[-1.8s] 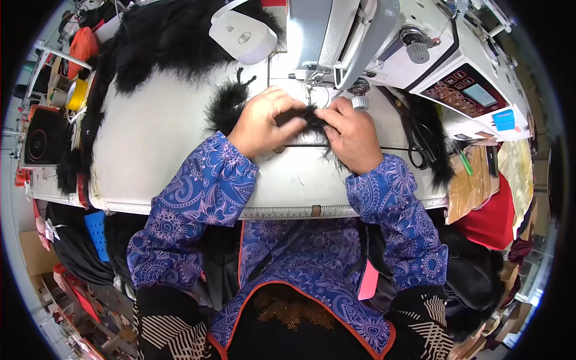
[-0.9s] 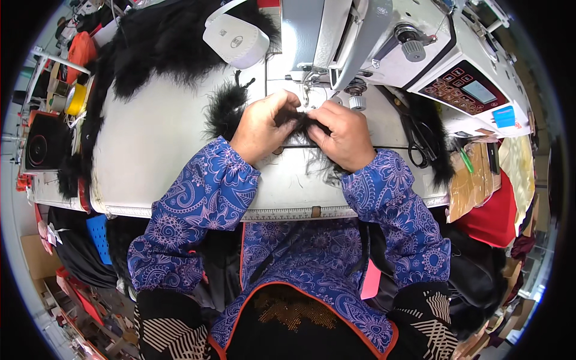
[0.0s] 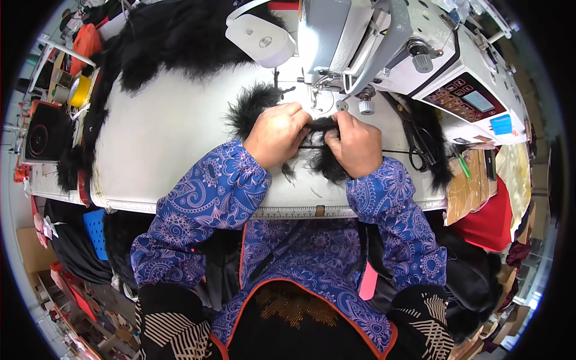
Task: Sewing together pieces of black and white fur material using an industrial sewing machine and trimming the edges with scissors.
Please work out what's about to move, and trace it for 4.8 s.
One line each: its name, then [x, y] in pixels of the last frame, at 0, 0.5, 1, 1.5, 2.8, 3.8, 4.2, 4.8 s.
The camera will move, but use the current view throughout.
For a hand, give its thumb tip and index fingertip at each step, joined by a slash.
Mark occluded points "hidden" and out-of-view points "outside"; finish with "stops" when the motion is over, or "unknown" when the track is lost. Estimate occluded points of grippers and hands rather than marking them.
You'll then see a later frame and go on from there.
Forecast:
black fur strip: [315, 126] [313, 130] [309, 119] [310, 129] [309, 127] [307, 104] stops
left hand: [303, 129]/[307, 121] [306, 128]/[312, 118] [296, 117]/[295, 109] [306, 127]/[309, 120] [306, 133]/[311, 120] [299, 105]/[302, 94] [300, 107]/[304, 96] [301, 102]/[302, 92]
right hand: [330, 132]/[336, 121] [326, 127]/[326, 116] [333, 140]/[334, 129] [316, 137]/[322, 126] [327, 132]/[324, 121] [325, 107]/[323, 97] [326, 106]/[325, 97] [325, 104]/[330, 94]

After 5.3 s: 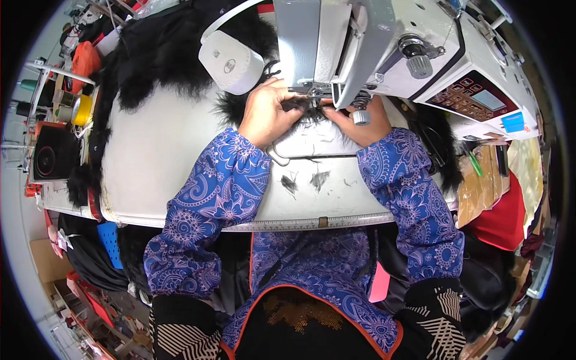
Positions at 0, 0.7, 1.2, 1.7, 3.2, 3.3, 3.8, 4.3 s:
black fur strip: [308, 109] [306, 103] [307, 126] [299, 197] [272, 226] [268, 230] [273, 232] [312, 164]
left hand: [300, 113]/[306, 101] [300, 106]/[305, 94] [294, 129]/[291, 117] [205, 207]/[216, 195] [197, 234]/[193, 224] [197, 236]/[192, 227] [202, 241]/[199, 228] [219, 188]/[222, 177]
right hand: [332, 114]/[331, 103] [329, 113]/[339, 101] [341, 136]/[345, 130] [385, 205]/[384, 194] unknown

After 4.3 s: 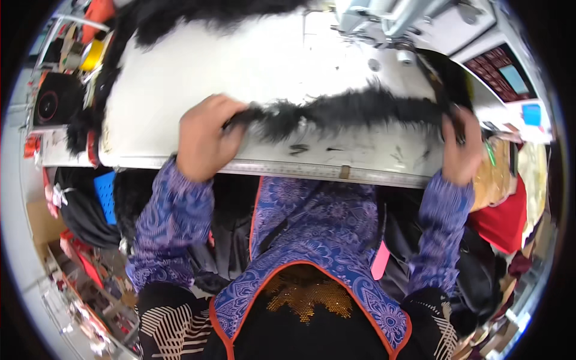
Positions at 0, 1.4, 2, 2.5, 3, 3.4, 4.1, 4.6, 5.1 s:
black fur strip: [342, 110] [370, 84] [362, 69] [371, 75] [375, 75] [370, 74] [361, 69] [367, 76] [387, 79]
large black scissors: [443, 94] [373, 194] [438, 149] hidden hidden [471, 191] [458, 165] [361, 175] [358, 172]
black fur strip: [457, 85] [457, 85] [457, 85] [514, 138] [484, 143] [484, 143] [445, 113] [440, 109] [440, 109]
left hand: [237, 123]/[243, 111] [297, 116]/[300, 107] [286, 102]/[289, 90] [289, 97]/[291, 90] [293, 99]/[295, 90] [292, 101]/[292, 92] [286, 95]/[288, 86] [298, 111]/[298, 101] [304, 121]/[304, 113]
right hand: [449, 128]/[455, 122] [369, 233]/[383, 218] [436, 221]/[445, 183] unknown

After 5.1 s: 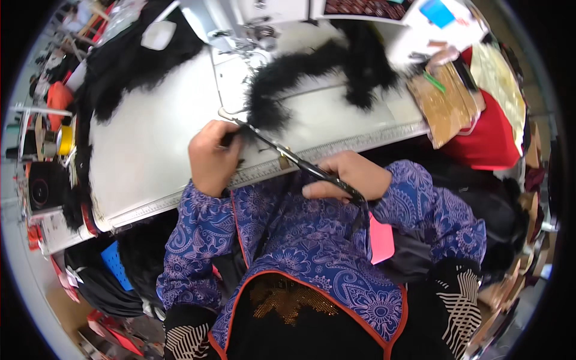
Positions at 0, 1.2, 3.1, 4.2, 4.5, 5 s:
black fur strip: [290, 68] [359, 50] hidden hidden hidden hidden
large black scissors: [292, 157] [412, 172] [380, 60] [366, 60] stops
long black fur strip: hidden hidden hidden [195, 130] [226, 122] [213, 121]
small black fur scrap: [229, 139] hidden [216, 211] [232, 116] [250, 122] [249, 117]
left hand: [237, 137]/[232, 130] [338, 40]/[349, 35] [229, 210]/[214, 195] [215, 137]/[212, 125] [239, 130]/[237, 120] [225, 128]/[226, 117]
right hand: [306, 194]/[328, 194] [401, 219]/[408, 212] [379, 72]/[391, 64] [250, 130]/[244, 121] [254, 117]/[252, 109] [397, 188]/[394, 177]

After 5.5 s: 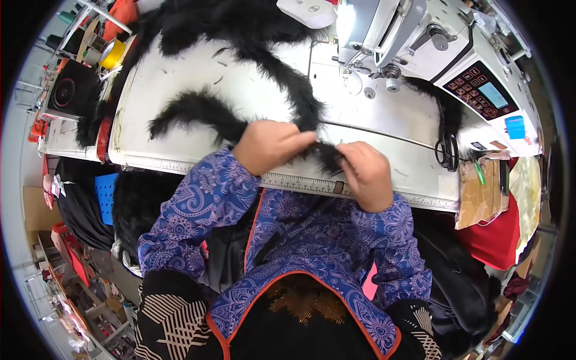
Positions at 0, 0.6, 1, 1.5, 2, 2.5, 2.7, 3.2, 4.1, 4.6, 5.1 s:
large black scissors: [445, 135] [445, 135] [445, 135] [445, 135] [445, 135] [442, 126] [439, 133] [434, 200] [390, 187] [387, 172] [401, 178]
long black fur strip: [292, 126] [259, 130] [259, 130] [261, 142] [248, 139] [251, 136] [249, 135] [262, 151] [254, 168] [250, 170] [229, 191]
small black fur scrap: [324, 156] [339, 163] [135, 73] hidden hidden hidden hidden hidden hidden hidden hidden
left hand: [299, 144]/[309, 135] [317, 164]/[336, 145] [127, 93]/[121, 79] [260, 148]/[261, 135] [301, 156]/[315, 137] [311, 146]/[315, 135] [310, 145]/[314, 136] [317, 179]/[325, 171] [315, 206]/[329, 196] [313, 201]/[323, 190] [247, 196]/[252, 185]
right hand: [342, 161]/[340, 143] [347, 170]/[349, 156] [338, 162]/[337, 145] [284, 141]/[280, 133] [335, 158]/[334, 149] [443, 147]/[451, 138] [442, 149]/[445, 150] [399, 234]/[412, 219] [361, 208]/[372, 204] [362, 196]/[376, 195] [372, 196]/[384, 196]

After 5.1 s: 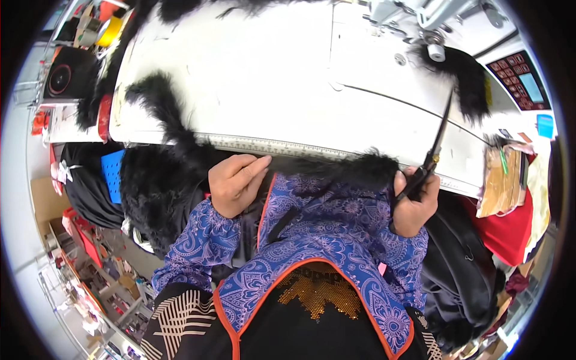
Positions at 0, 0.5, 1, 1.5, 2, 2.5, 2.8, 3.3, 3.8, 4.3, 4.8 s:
large black scissors: [432, 158] [433, 161] [437, 156] [536, 151] [401, 157] [402, 141] [443, 174] [478, 116] [455, 148] [461, 112] [433, 133]
long black fur strip: [243, 164] [243, 163] [243, 156] [322, 60] [334, 65] [269, 71] [246, 73] [250, 77] [255, 75] [252, 78] [290, 121]
short black fur strip: hidden hidden hidden hidden hidden [435, 105] [435, 105] [480, 98] [443, 149] [464, 76] [464, 76]
left hand: [263, 169]/[269, 157] [235, 159]/[235, 150] [226, 151]/[224, 141] [363, 62]/[360, 57] [366, 74]/[363, 68] [363, 85]/[367, 79] [324, 74]/[333, 60] [329, 80]/[338, 69] [326, 88]/[333, 74] [326, 87]/[335, 76] [359, 165]/[370, 155]
right hand: [398, 174]/[411, 176] [400, 174]/[413, 174] [403, 174]/[415, 173] [502, 158]/[515, 161] [392, 206]/[392, 207] [391, 181]/[393, 191] [436, 215]/[447, 216] [475, 139]/[477, 149] [451, 190]/[465, 176] [479, 150]/[484, 131] [388, 176]/[401, 161]

